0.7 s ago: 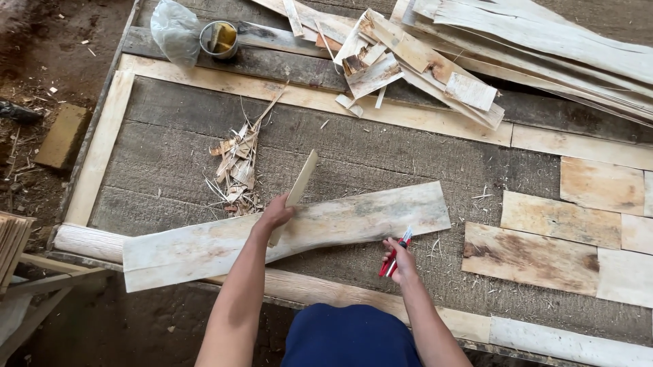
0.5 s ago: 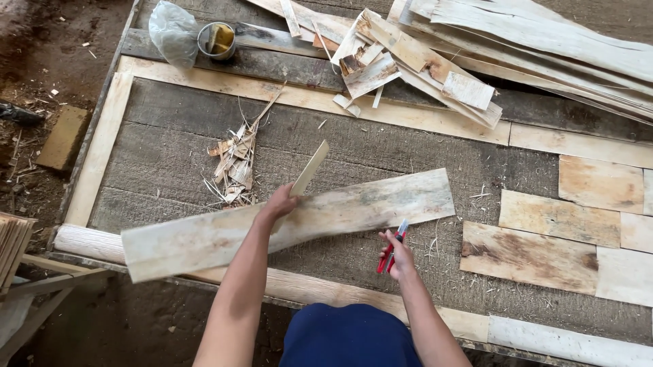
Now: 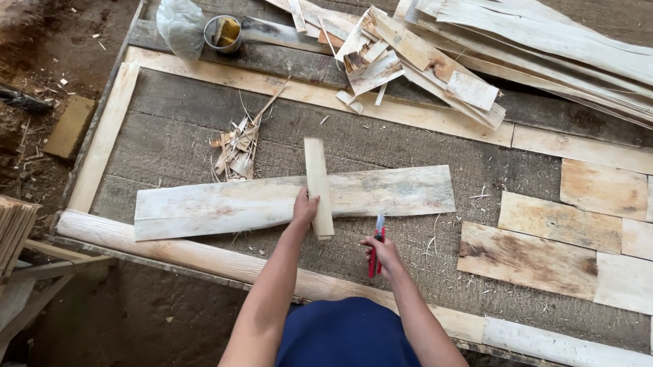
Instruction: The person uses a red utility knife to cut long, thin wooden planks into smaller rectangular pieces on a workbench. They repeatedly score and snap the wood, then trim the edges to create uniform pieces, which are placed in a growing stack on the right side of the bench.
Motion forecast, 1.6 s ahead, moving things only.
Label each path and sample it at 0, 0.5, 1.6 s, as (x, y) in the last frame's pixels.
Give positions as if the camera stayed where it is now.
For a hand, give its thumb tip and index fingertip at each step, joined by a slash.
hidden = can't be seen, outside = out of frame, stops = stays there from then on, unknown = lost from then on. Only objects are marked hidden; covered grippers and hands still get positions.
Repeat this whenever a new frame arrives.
short wooden straightedge: (318, 189) (324, 201) (326, 200)
red utility knife: (377, 248) (352, 251) (351, 250)
left hand: (319, 195)/(314, 188) (326, 210)/(312, 191) (331, 217)/(329, 191)
right hand: (365, 238)/(368, 238) (338, 244)/(341, 243) (337, 244)/(339, 243)

